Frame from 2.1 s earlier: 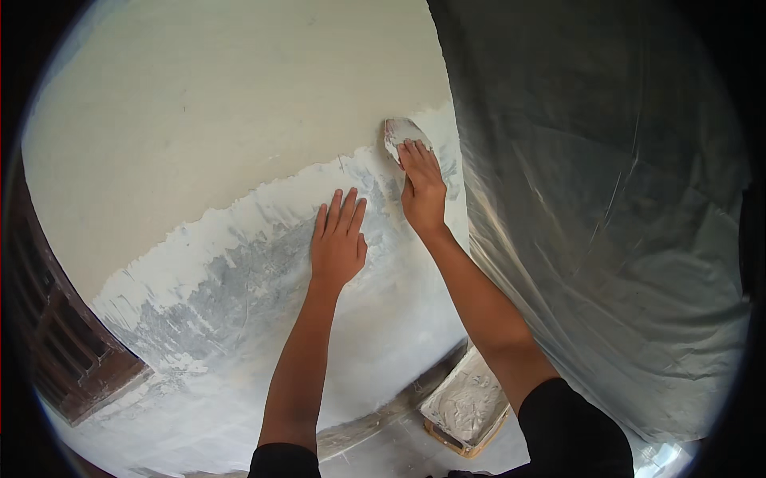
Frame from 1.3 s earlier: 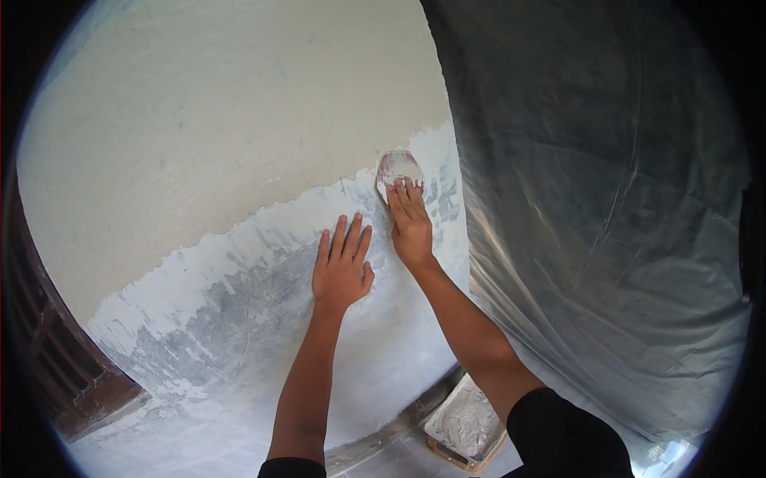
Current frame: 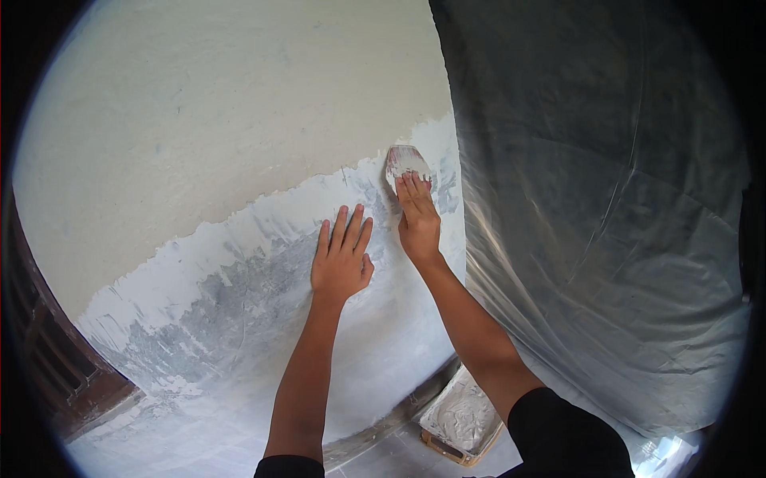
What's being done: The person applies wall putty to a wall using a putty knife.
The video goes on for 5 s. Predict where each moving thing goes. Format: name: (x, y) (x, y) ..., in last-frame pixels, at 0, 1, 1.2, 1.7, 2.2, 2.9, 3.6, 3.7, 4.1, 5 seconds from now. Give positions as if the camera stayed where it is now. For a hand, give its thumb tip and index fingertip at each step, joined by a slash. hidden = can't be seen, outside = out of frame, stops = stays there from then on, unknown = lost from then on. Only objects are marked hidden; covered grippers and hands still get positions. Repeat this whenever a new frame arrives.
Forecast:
red putty scraper: (407, 171) (414, 171) (443, 171) (420, 146) (425, 143) (417, 156) (466, 260) (472, 292) (493, 388) (479, 416)
right hand: (410, 203)/(399, 175) (433, 175)/(425, 164) (455, 180)/(453, 166) (414, 178)/(407, 150) (420, 174)/(413, 144) (417, 183)/(407, 155) (482, 260)/(477, 250) (490, 288)/(484, 282) (503, 381)/(498, 379) (483, 409)/(482, 406)

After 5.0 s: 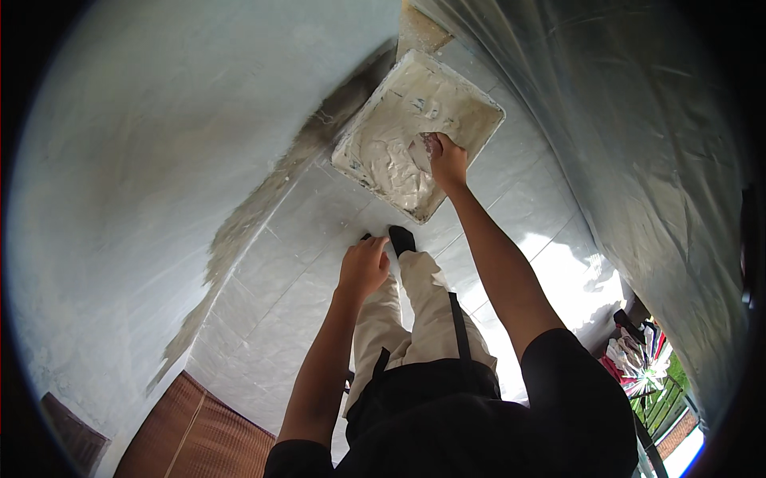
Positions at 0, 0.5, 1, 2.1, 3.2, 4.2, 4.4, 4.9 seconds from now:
red putty scraper: (427, 152) (430, 156) (426, 157) (441, 165) (437, 68) hidden hidden hidden
left hand: (384, 255)/(386, 240) (372, 261)/(374, 250) (374, 268)/(374, 268) (376, 250)/(378, 240) (322, 166)/(330, 149) unknown
right hand: (434, 142)/(433, 135) (442, 143)/(439, 139) (440, 147)/(439, 142) (457, 147)/(456, 149) (453, 69)/(449, 58) unknown

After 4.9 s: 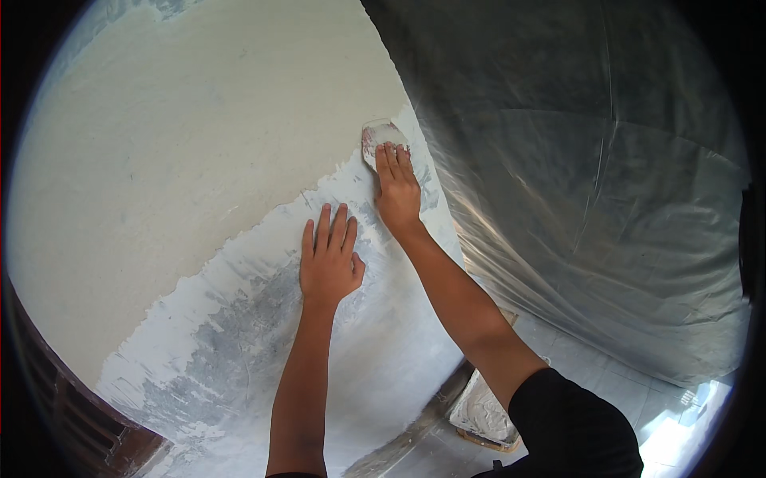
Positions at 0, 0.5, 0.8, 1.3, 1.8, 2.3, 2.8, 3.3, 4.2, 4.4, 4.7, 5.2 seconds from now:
red putty scraper: (384, 146) (386, 152) (379, 151) (369, 157) (377, 165) (389, 149) (376, 169) (378, 156) (376, 169) (350, 177) (367, 167) (384, 160)
right hand: (389, 178)/(383, 148) (394, 179)/(385, 150) (392, 183)/(381, 154) (378, 188)/(366, 159) (381, 193)/(376, 165) (394, 174)/(387, 145) (385, 197)/(376, 168) (395, 166)/(390, 156) (393, 171)/(387, 161) (369, 175)/(364, 166) (383, 163)/(376, 151) (399, 157)/(394, 148)

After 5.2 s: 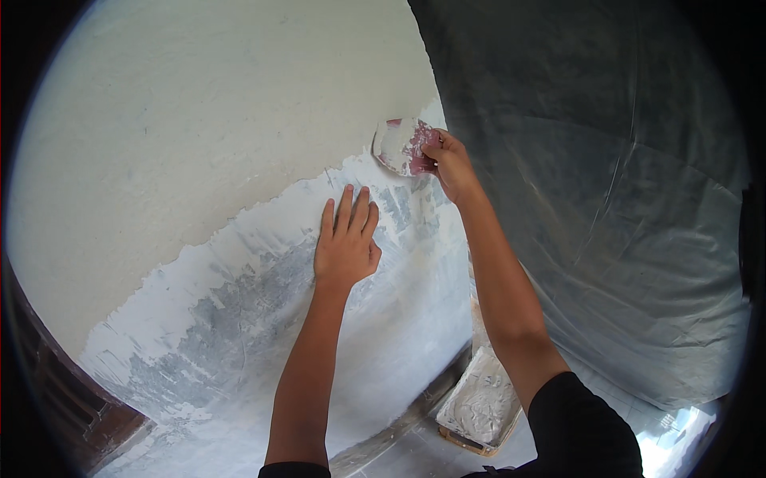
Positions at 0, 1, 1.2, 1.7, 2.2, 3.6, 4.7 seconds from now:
red putty scraper: (406, 147) (399, 149) (423, 132) (381, 145) (380, 134) (408, 152) (425, 129)
right hand: (421, 146)/(416, 136) (415, 146)/(409, 138) (436, 142)/(436, 130) (381, 182)/(367, 154) (383, 173)/(369, 143) (417, 183)/(412, 160) (419, 158)/(422, 127)

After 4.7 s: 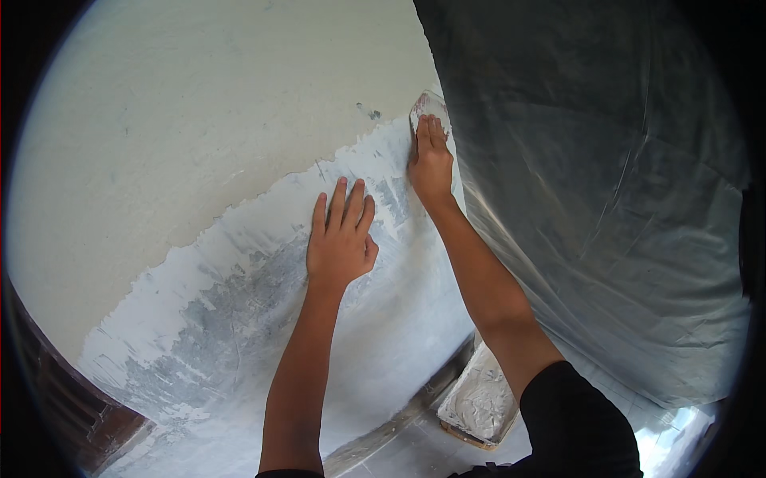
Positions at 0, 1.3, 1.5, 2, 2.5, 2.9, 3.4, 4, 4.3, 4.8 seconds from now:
red putty scraper: (429, 118) (472, 248) (490, 303) (512, 413) (502, 415) (485, 411) (490, 413) (503, 407) (497, 387) (477, 333)
left hand: (363, 238)/(366, 201) (372, 258)/(381, 227) (415, 328)/(424, 307) (465, 446)/(468, 440) (469, 457)/(472, 449) (466, 457)/(468, 449) (460, 465)/(462, 456) (459, 463)/(461, 454) (449, 447)/(451, 436) (426, 389)/(430, 370)
right hand: (422, 149)/(424, 116) (483, 254)/(481, 242) (500, 306)/(497, 298) (519, 410)/(517, 407) (509, 410)/(508, 406) (489, 406)/(488, 402) (493, 405)/(494, 404) (510, 401)/(505, 400) (507, 385)/(501, 379) (495, 336)/(488, 326)

